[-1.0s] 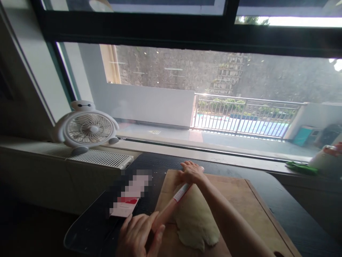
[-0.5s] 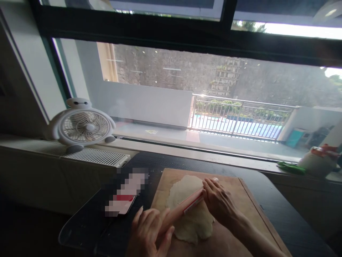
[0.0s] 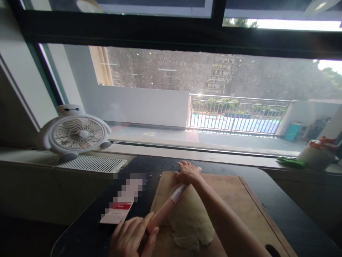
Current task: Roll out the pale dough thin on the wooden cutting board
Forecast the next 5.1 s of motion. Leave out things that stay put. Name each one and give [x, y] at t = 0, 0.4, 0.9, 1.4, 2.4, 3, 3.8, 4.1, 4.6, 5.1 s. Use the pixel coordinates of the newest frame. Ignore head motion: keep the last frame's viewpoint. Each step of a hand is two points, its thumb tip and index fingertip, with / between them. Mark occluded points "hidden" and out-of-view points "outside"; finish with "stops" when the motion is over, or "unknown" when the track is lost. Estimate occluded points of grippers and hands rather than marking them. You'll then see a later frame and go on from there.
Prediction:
wooden rolling pin: [171, 201] [186, 212] [172, 203] [183, 211] [198, 183] [195, 191] [196, 189] [195, 183] stops
left hand: [157, 234]/[155, 216] [174, 238]/[172, 218] [159, 235]/[157, 216] [168, 238]/[168, 218] [200, 169]/[197, 170] [195, 182]/[192, 183] [194, 179]/[190, 182] [194, 174]/[191, 177] [194, 170]/[190, 172] [195, 173]/[190, 175]
right hand: [176, 172]/[178, 164] [203, 186]/[203, 177] [178, 172]/[181, 169] [201, 184]/[200, 178] [211, 182]/[210, 183] [211, 193]/[211, 183] [211, 185]/[209, 187] [209, 178]/[209, 181] [209, 174]/[209, 177] [210, 178]/[210, 181]

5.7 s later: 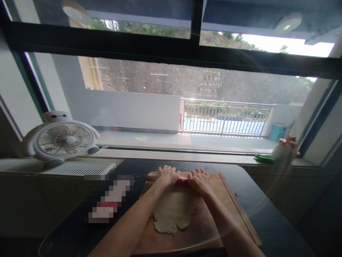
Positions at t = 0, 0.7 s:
left hand: [179, 171]/[176, 174] [178, 164]/[175, 165]
right hand: [192, 174]/[192, 177] [192, 166]/[192, 169]

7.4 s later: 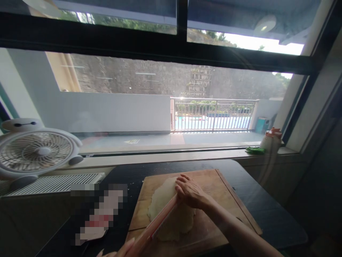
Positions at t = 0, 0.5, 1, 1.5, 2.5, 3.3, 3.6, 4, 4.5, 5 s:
wooden rolling pin: [159, 219] [147, 212] [163, 207] [177, 185] [175, 190] [176, 188] [176, 193] [176, 200] [179, 190] [177, 204]
right hand: [177, 186]/[176, 188] [153, 177]/[157, 175] [195, 200]/[188, 187] [190, 194]/[187, 184] [190, 202]/[188, 187] [193, 197]/[191, 185] [191, 209]/[189, 193] [193, 219]/[190, 200] [200, 205]/[195, 190] [203, 213]/[199, 203]

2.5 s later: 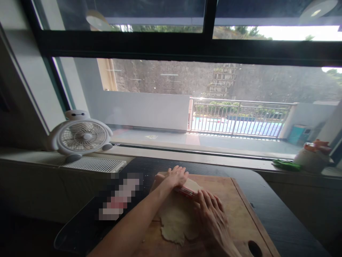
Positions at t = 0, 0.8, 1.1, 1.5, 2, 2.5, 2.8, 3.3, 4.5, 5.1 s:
wooden rolling pin: [185, 191] [186, 188] [185, 194] [185, 201] [189, 192] [185, 205] [194, 195] [186, 205] [187, 198] [185, 202]
right hand: [199, 207]/[199, 191] [203, 203]/[202, 189] [200, 215]/[199, 198] [201, 226]/[199, 206] [210, 213]/[205, 196] [212, 223]/[209, 211] [220, 219]/[219, 206] [213, 226]/[211, 213] [218, 222]/[215, 207] [218, 224]/[213, 212]

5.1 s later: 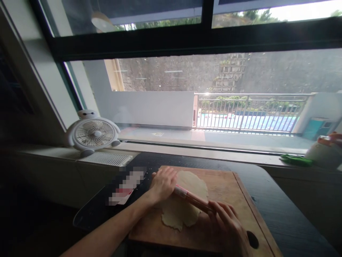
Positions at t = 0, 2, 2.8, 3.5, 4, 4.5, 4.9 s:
wooden rolling pin: [183, 193] [185, 192] [190, 185] [195, 183] [179, 192] [192, 183] [171, 201]
left hand: [176, 177]/[178, 174] [184, 179]/[185, 173] unknown
right hand: [213, 213]/[210, 203] [214, 214]/[211, 200] [213, 212]/[212, 200] [212, 213]/[214, 197] [211, 217]/[210, 201] [213, 216]/[211, 200] [206, 224]/[205, 204]

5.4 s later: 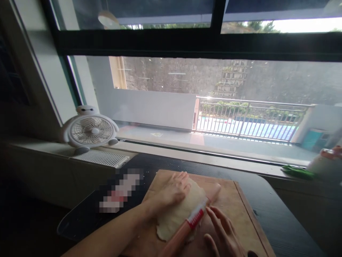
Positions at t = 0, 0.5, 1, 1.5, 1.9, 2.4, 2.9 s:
wooden rolling pin: [192, 221] [188, 220] [189, 193] [186, 211] [188, 194] [185, 211] [191, 223]
left hand: [189, 183]/[190, 177] outside/[189, 219] [175, 182]/[175, 180] [172, 201]/[174, 198] unknown
right hand: [207, 236]/[209, 211] [202, 207]/[197, 199] [189, 174]/[189, 171] [189, 191]/[188, 183] [187, 170]/[188, 167] [191, 187]/[193, 177] [191, 187]/[191, 177]

